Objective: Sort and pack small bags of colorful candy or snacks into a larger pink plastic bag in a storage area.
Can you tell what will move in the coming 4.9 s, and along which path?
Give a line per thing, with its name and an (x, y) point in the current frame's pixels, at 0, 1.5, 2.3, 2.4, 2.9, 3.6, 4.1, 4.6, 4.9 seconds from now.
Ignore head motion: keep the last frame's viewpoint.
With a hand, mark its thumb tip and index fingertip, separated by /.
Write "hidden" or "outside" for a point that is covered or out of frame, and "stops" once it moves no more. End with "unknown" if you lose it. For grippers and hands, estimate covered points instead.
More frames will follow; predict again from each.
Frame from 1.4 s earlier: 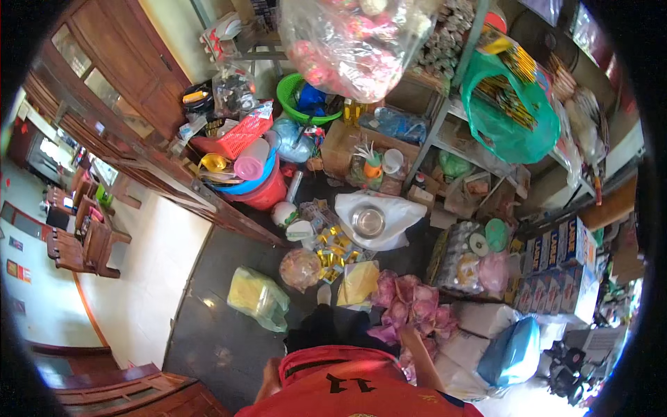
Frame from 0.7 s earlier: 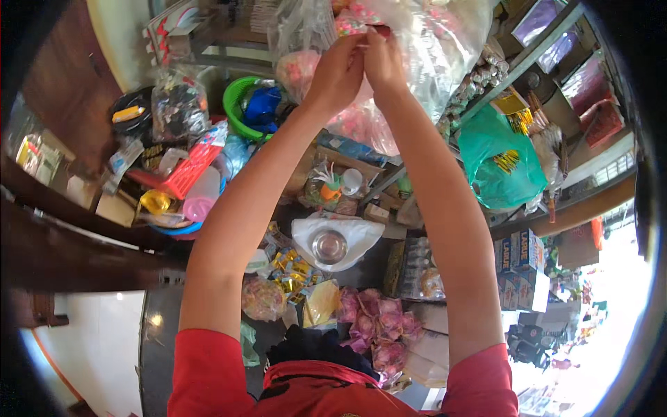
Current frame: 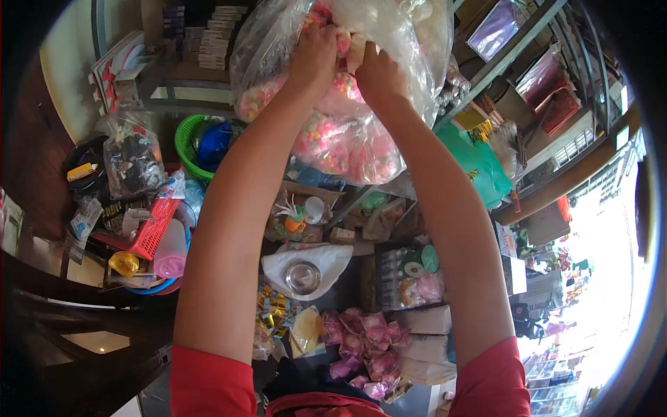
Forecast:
large clear plastic sack of candy bags: (344, 92) (328, 129) (328, 129) (328, 129) (328, 129) (352, 96) (342, 87) (350, 88) (337, 79)
small bag of pink candy: (338, 42) (282, 347) (321, 312) (317, 304) stops
small bag of white candy: (356, 50) (322, 350) (341, 321) (334, 301) stops
small bag of white candy: hidden hidden hidden hidden hidden hidden hidden (273, 64) (244, 142)
left hand: (335, 59)/(328, 27) (328, 353)/(318, 347) (347, 349)/(343, 351) (336, 352)/(333, 354) (338, 292)/(337, 290) (340, 96)/(330, 79) (299, 100)/(289, 87) (290, 88)/(248, 56) (267, 162)/(222, 142)
right hand: (357, 69)/(370, 51) (364, 360)/(375, 341) (380, 355)/(379, 350) (376, 359)/(375, 354) (364, 324)/(360, 316) (335, 110)/(342, 99) (330, 86)/(337, 69) (312, 54)/(318, 48) (306, 53)/(307, 52)

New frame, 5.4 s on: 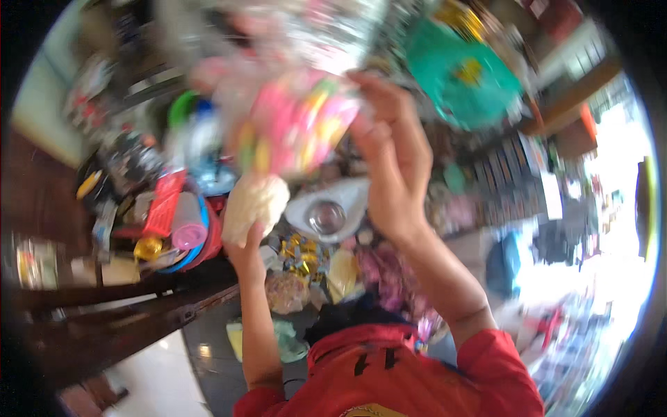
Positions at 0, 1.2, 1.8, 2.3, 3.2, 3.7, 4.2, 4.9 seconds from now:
small bag of pink candy: (295, 122) (361, 255) (375, 225) stops
small bag of pink candy: hidden hidden hidden hidden (285, 21) (240, 7) (153, 162) (334, 281)
small bag of white candy: hidden hidden hidden hidden (298, 2) outside (212, 61) (365, 282)
left hand: (256, 221)/(239, 200) (366, 279)/(346, 269) (348, 266)/(344, 262) (287, 178)/(288, 168) (276, 34)/(248, 4) (240, 15)/outside (207, 168)/(139, 160) (363, 290)/(345, 271)
right hand: (362, 130)/(355, 121) (407, 294)/(404, 293) (388, 286)/(386, 283) (330, 195)/(321, 176) (290, 13)/outside outside (282, 122)/(287, 15) (387, 294)/(401, 273)

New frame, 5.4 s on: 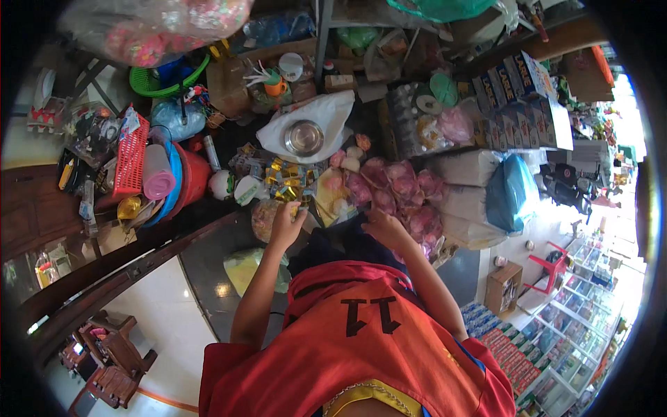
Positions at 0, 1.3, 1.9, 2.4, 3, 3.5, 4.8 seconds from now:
large clear plastic sack of candy bags: (156, 26) outside outside outside (126, 10) stops
small bag of pink candy: hidden outside outside outside hidden (173, 116) (331, 228)
small bag of white candy: hidden hidden hidden outside outside (207, 37) (329, 165)
left hand: (305, 211)/(298, 204) outside unknown

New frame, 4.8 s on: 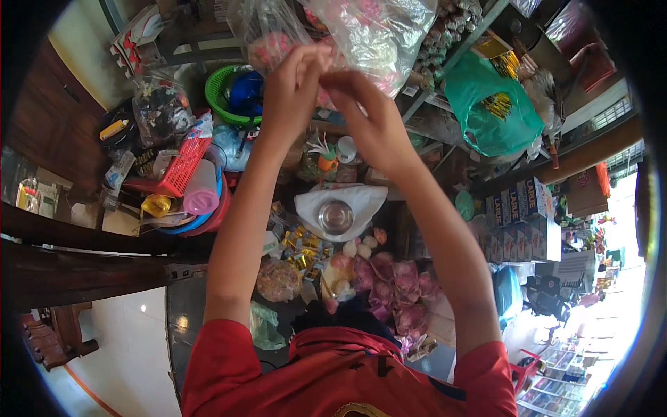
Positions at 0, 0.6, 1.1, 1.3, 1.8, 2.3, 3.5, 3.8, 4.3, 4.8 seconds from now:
large clear plastic sack of candy bags: (339, 44) (346, 39) (350, 44) (350, 44) (350, 44) (350, 44) (357, 17) (359, 16) (371, 27) (374, 28)
small bag of pink candy: hidden (355, 7) outside outside (318, 220) (353, 264) hidden hidden hidden hidden
small bag of white candy: hidden hidden hidden (359, 9) (362, 203) (373, 264) (355, 243) stops
left hand: (319, 60)/(324, 56) (336, 26)/outside outside outside (322, 231)/(304, 215) (339, 281)/(328, 264) outside (379, 9)/(378, 4) (376, 17)/(370, 9) (378, 1)/outside
right hand: (343, 101)/(339, 83) (377, 42)/(379, 27) (376, 36)/(385, 10) (363, 25)/outside (367, 225)/(388, 193) (383, 286)/(394, 272) outside outside outside outside

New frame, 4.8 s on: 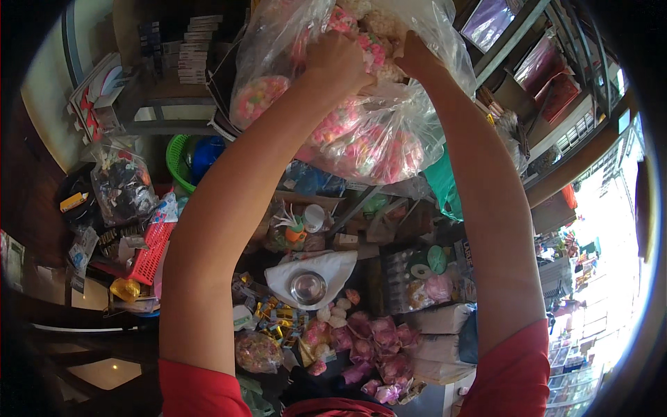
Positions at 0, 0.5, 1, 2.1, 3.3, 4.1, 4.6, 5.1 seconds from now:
large clear plastic sack of candy bags: (349, 99) (342, 107) (359, 119) (312, 172) stops
small bag of white candy: hidden hidden hidden hidden hidden (290, 332) (345, 334) hidden
small bag of pink candy: (365, 50) (372, 53) (342, 65) (283, 295) (298, 337) (317, 341) (361, 341) hidden
left hand: (364, 76)/(343, 50) (377, 74)/(356, 27) (356, 91)/(317, 41) (281, 305)/(265, 289) (257, 277)/(254, 267) (294, 335)/(285, 334) (349, 341)/(335, 336) (313, 367)/(302, 363)
right hand: (392, 58)/(399, 29) (381, 85)/(380, 48) (370, 75)/(373, 39) (358, 309)/(348, 293) (303, 336)/(296, 337) (324, 335)/(323, 340) (364, 337)/(368, 343) (364, 365)/(363, 366)

